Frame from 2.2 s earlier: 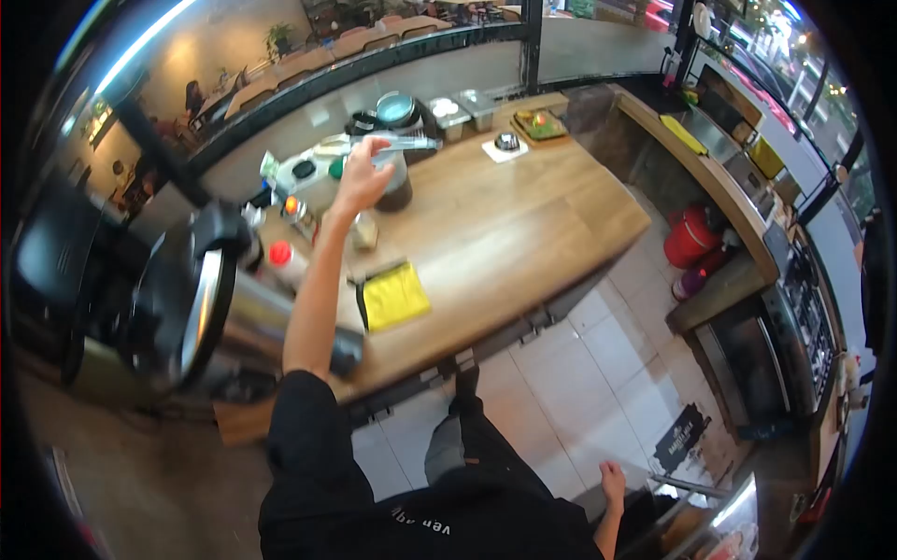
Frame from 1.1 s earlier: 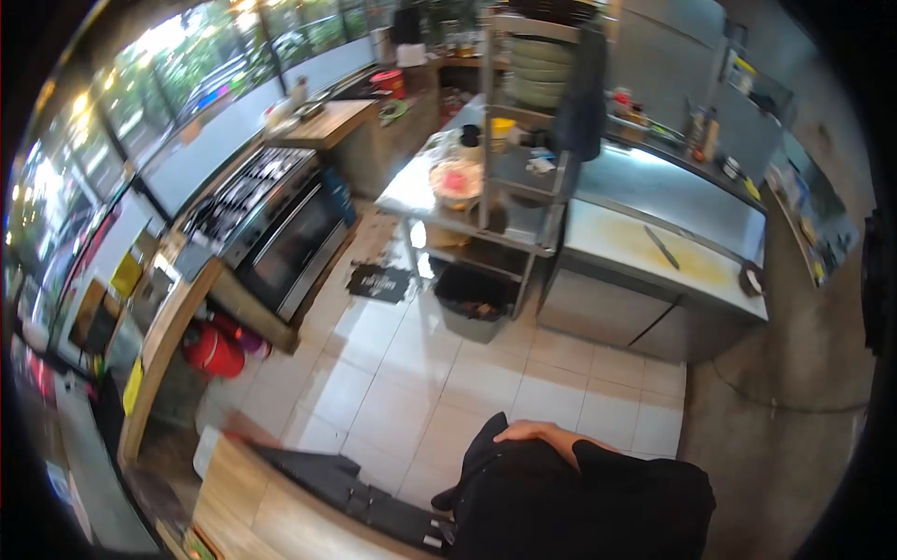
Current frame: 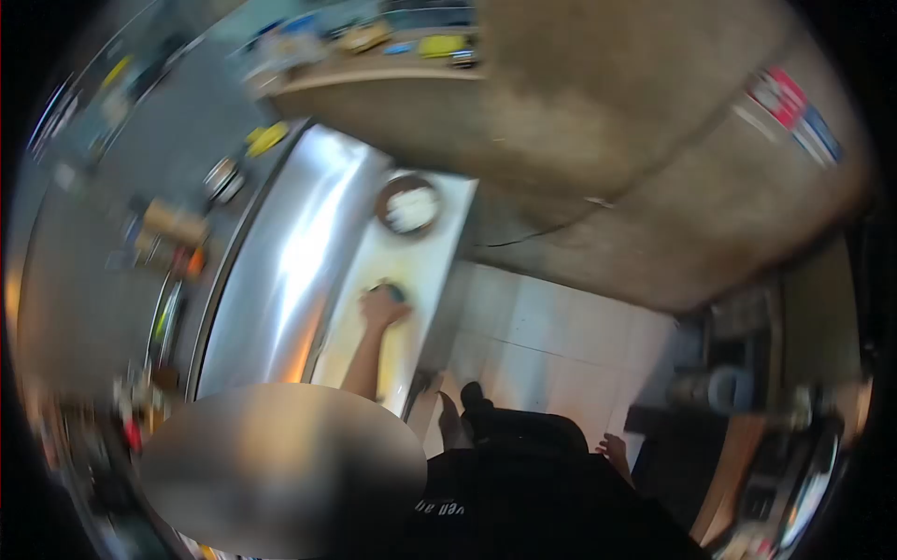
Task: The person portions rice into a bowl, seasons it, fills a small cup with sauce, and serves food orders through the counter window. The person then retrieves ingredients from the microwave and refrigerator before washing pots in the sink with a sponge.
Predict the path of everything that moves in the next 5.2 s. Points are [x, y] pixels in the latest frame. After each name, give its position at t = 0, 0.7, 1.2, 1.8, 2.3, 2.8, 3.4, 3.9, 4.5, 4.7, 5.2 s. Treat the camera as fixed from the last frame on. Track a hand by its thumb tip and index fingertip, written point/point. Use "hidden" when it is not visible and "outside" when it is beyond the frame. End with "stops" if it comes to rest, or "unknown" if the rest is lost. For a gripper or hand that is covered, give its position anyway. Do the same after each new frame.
small blue bowl: [388, 297] [378, 282] [372, 272] stops
white plastic serving spoon: hidden hidden hidden hidden hidden hidden hidden outside outside [598, 530] [635, 432]
left hand: [404, 313]/[381, 281] [606, 398]/[603, 389] [559, 526]/[556, 516] outside unknown
right hand: [605, 432]/[603, 435] [614, 439]/[603, 433] [582, 482]/[573, 473] outside outside outside outside outside outside outside [646, 426]/[640, 427]

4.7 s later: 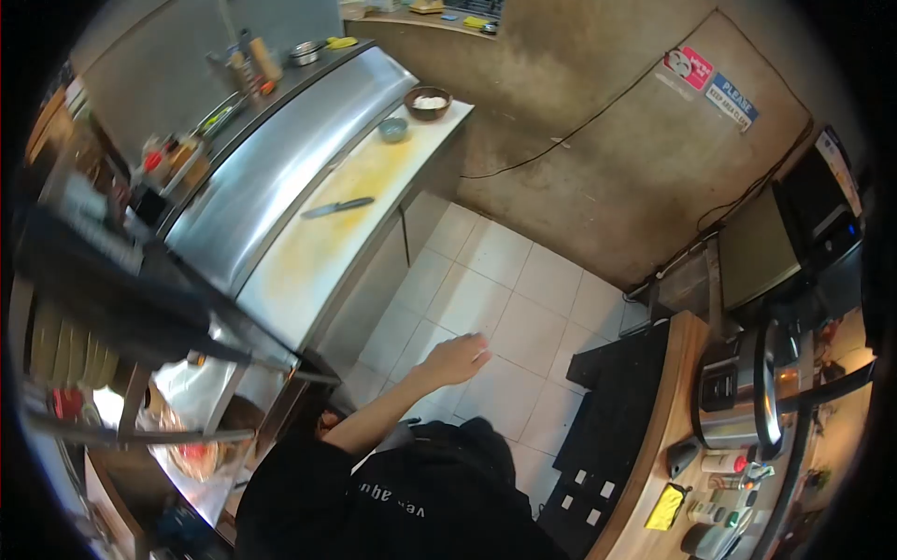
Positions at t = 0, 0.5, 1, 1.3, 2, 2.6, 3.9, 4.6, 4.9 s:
white plastic serving spoon: [543, 418] [578, 313] [436, 84] [422, 99] [433, 103] [421, 97] [395, 118] [416, 91] [421, 87]
left hand: [487, 357]/[480, 347] [535, 206]/[525, 210] [437, 106]/[436, 122] [432, 112]/[426, 117] [437, 108]/[427, 115] [401, 119]/[377, 121] [403, 127]/[371, 123] [443, 98]/[410, 89] [444, 102]/[410, 92]
right hand: [534, 500]/[528, 502] [588, 308]/[583, 311] [453, 86]/[448, 84] [440, 95]/[430, 95] [445, 95]/[445, 100] [432, 88]/[428, 93] [417, 110]/[407, 111] [436, 87]/[429, 88] [437, 82]/[430, 82]

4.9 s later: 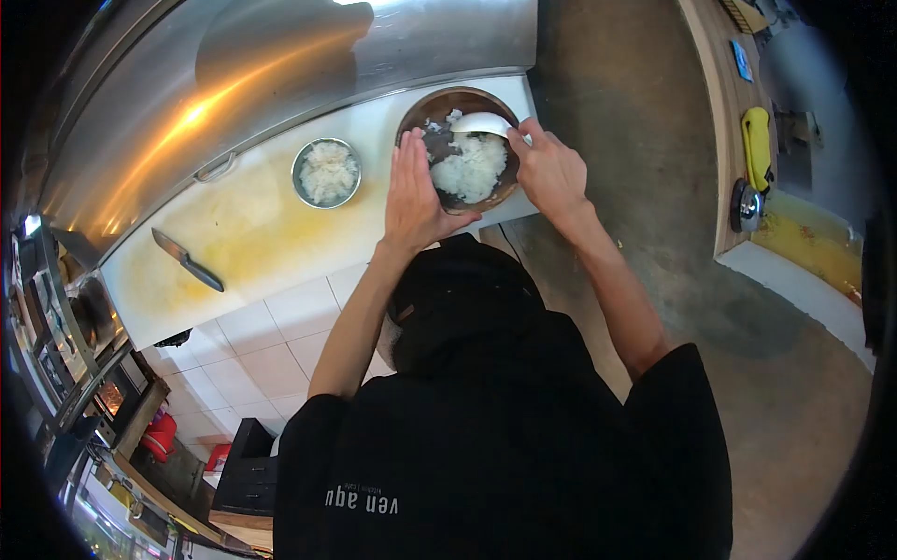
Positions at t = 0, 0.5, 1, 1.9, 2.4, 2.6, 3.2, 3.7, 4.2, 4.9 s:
white plastic serving spoon: [484, 125] [457, 190] [466, 163] [319, 157] [320, 170] [321, 168] [343, 161] [323, 156] [441, 156] [458, 143]
left hand: [473, 216]/[422, 138] [478, 203]/[425, 142] [472, 221]/[407, 151] [336, 203]/[279, 155] [332, 205]/[278, 157] [306, 200]/[264, 154] [300, 186]/[300, 147] [282, 168]/[270, 154] [378, 228]/[362, 222] [448, 188]/[443, 174]
right hand: [526, 154]/[515, 135] [488, 224]/[485, 213] [509, 184]/[496, 176] [372, 187]/[356, 166] [373, 203]/[351, 177] [370, 200]/[349, 177] [394, 213]/[385, 188] [375, 186]/[360, 171] [455, 207]/[458, 189] [506, 142]/[497, 133]

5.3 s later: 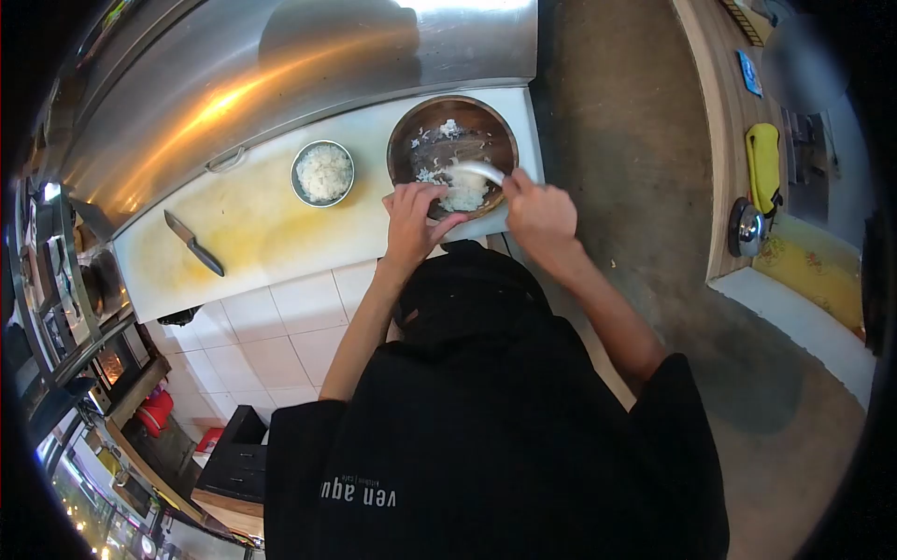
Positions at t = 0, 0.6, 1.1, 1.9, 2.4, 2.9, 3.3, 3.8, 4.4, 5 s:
white plastic serving spoon: [478, 169] [455, 184] [360, 163] [304, 183] [320, 160] [284, 170] [282, 183] [304, 185] [317, 172] [297, 143]
left hand: [463, 220]/[446, 191] [463, 220]/[426, 158] [335, 212]/[266, 171] [257, 170]/[278, 140] [266, 151]/[300, 129] [235, 171]/[267, 141] [221, 202]/[242, 168] [230, 171]/[262, 139] [250, 162]/[289, 137] [232, 161]/[269, 133]
right hand: [512, 200]/[511, 189] [498, 190]/[487, 186] [406, 182]/[409, 181] [329, 204]/[330, 188] [345, 162]/[356, 165] [289, 152]/[291, 123] [282, 158]/[285, 156] [328, 174]/[340, 170] [333, 144]/[341, 138] [317, 148]/[329, 137]

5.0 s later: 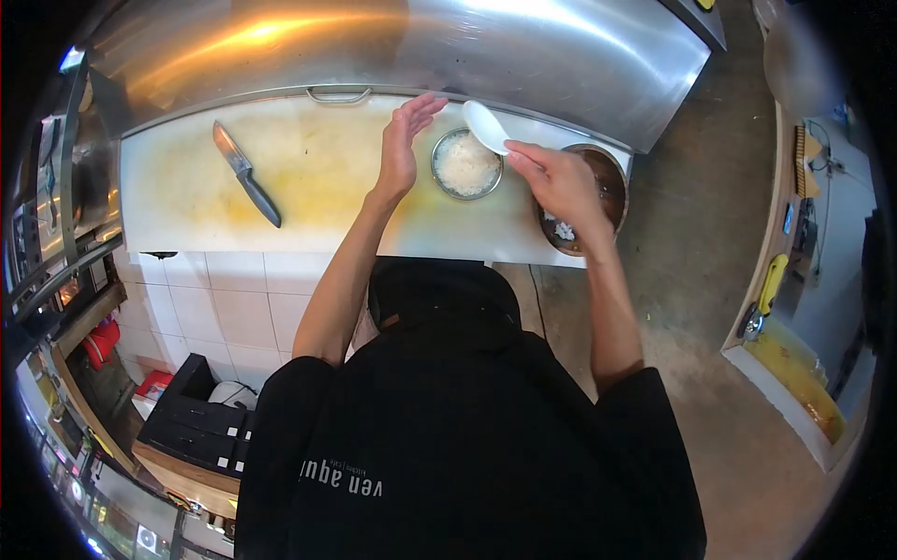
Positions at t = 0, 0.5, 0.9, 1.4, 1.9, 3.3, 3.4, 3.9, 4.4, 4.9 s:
small blue bowl: [467, 164] [467, 164] [467, 164] [467, 164] [478, 165] [403, 483] [403, 495] [316, 526] [208, 513] [170, 490]
white plastic serving spoon: [488, 130] [477, 153] [503, 163] [506, 172] [615, 218] [246, 456] [241, 509] [267, 522] [264, 529] [264, 529]
brown wooden bowl: [583, 200] [583, 200] [583, 200] [583, 200] [583, 200] [241, 452] [240, 508] [268, 527] stops
left hand: [394, 105]/[433, 95] [388, 119]/[413, 95] [410, 122]/[427, 96] [437, 134]/[454, 115] [498, 197]/[506, 129] [400, 483]/[386, 492] [397, 494]/[389, 504] [299, 525]/[319, 530] [202, 513]/[200, 517] [166, 490]/[165, 493]
right hand: [521, 152]/[522, 142] [510, 172]/[510, 163] [502, 203]/[503, 188] [515, 207]/[509, 196] [614, 249]/[621, 246] [237, 430]/[231, 429] [229, 491]/[226, 488] [258, 520]/[257, 511] [165, 463]/[163, 460] [131, 418]/[130, 411]

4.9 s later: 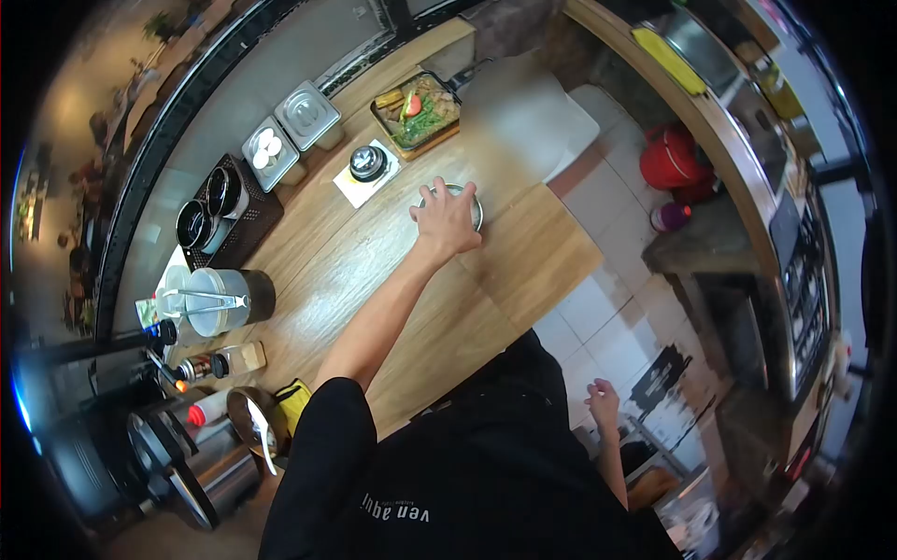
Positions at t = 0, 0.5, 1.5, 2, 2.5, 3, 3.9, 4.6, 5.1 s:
small blue bowl: [455, 210] [457, 186] stops
clear parsley shaker with black lid: [171, 333] [175, 333] [184, 334] [126, 365] [412, 341] [472, 323] [505, 216] [481, 187] [451, 173]
left hand: [469, 240]/[469, 195] [343, 323]/[333, 317] [179, 335]/[159, 320] [132, 379]/[108, 373] [423, 367]/[374, 323] [487, 338]/[450, 307] [399, 166]/[420, 144] [388, 165]/[426, 147] [381, 167]/[425, 148]
right hand: [591, 385]/[595, 380] [566, 341]/[562, 336] [393, 345]/[391, 338] [372, 366]/[372, 358] [414, 367]/[416, 316] [466, 340]/[471, 292] [486, 180]/[472, 166] [474, 161]/[465, 162] [451, 143]/[443, 154]

